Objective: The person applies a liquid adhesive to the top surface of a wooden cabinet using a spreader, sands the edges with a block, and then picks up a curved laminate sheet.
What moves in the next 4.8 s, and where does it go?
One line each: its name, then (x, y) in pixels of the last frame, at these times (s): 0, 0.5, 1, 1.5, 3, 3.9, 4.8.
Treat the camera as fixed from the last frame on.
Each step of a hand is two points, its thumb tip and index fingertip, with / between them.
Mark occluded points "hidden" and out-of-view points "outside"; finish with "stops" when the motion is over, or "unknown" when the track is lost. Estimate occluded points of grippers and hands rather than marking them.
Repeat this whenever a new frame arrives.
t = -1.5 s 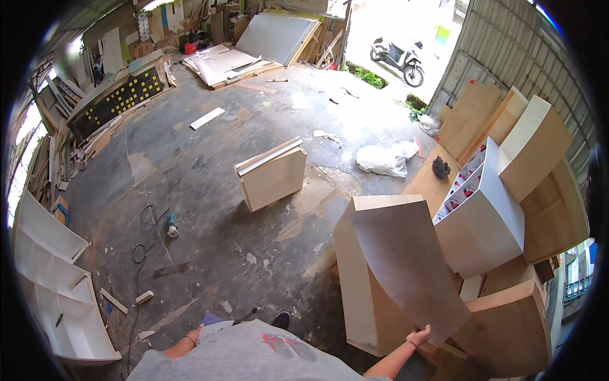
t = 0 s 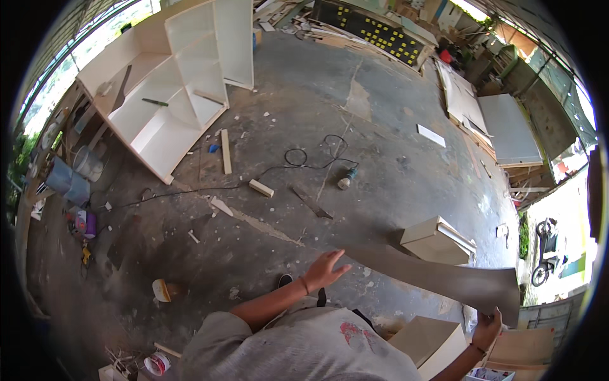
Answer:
thin laminate sheet, cream with brown backing: (445, 279) (335, 208) (356, 187) (354, 154) (246, 83) (270, 28) (291, 27)
left hand: (345, 269)/(338, 253) (359, 235)/(355, 219) (301, 250)/(301, 247) (280, 207)/(270, 209) (206, 86)/(202, 86) (206, 34)/(194, 38) (292, 19)/(291, 20)
right hand: (496, 310)/(493, 303) (414, 226)/(409, 217) (411, 178)/(407, 172) (384, 146)/(382, 140) (300, 75)/(308, 79) (314, 30)/(309, 31) (261, 54)/(251, 48)

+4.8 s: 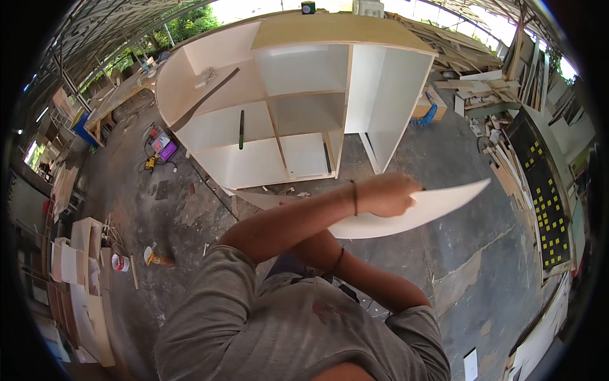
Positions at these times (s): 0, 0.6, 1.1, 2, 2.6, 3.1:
thin laminate sheet, cream with brown backing: (385, 224) (380, 255) (427, 170) (406, 197) (411, 201) (388, 210)
left hand: (407, 204)/(410, 199) (400, 204)/(403, 188) (298, 166)/(306, 171) (309, 139)/(312, 133) (304, 138)/(306, 125) (315, 144)/(315, 129)
right hand: (285, 240)/(277, 220) (378, 201)/(378, 199) (482, 276)/(490, 270) (444, 306)/(452, 296) (441, 301)/(444, 295) (484, 279)/(493, 271)

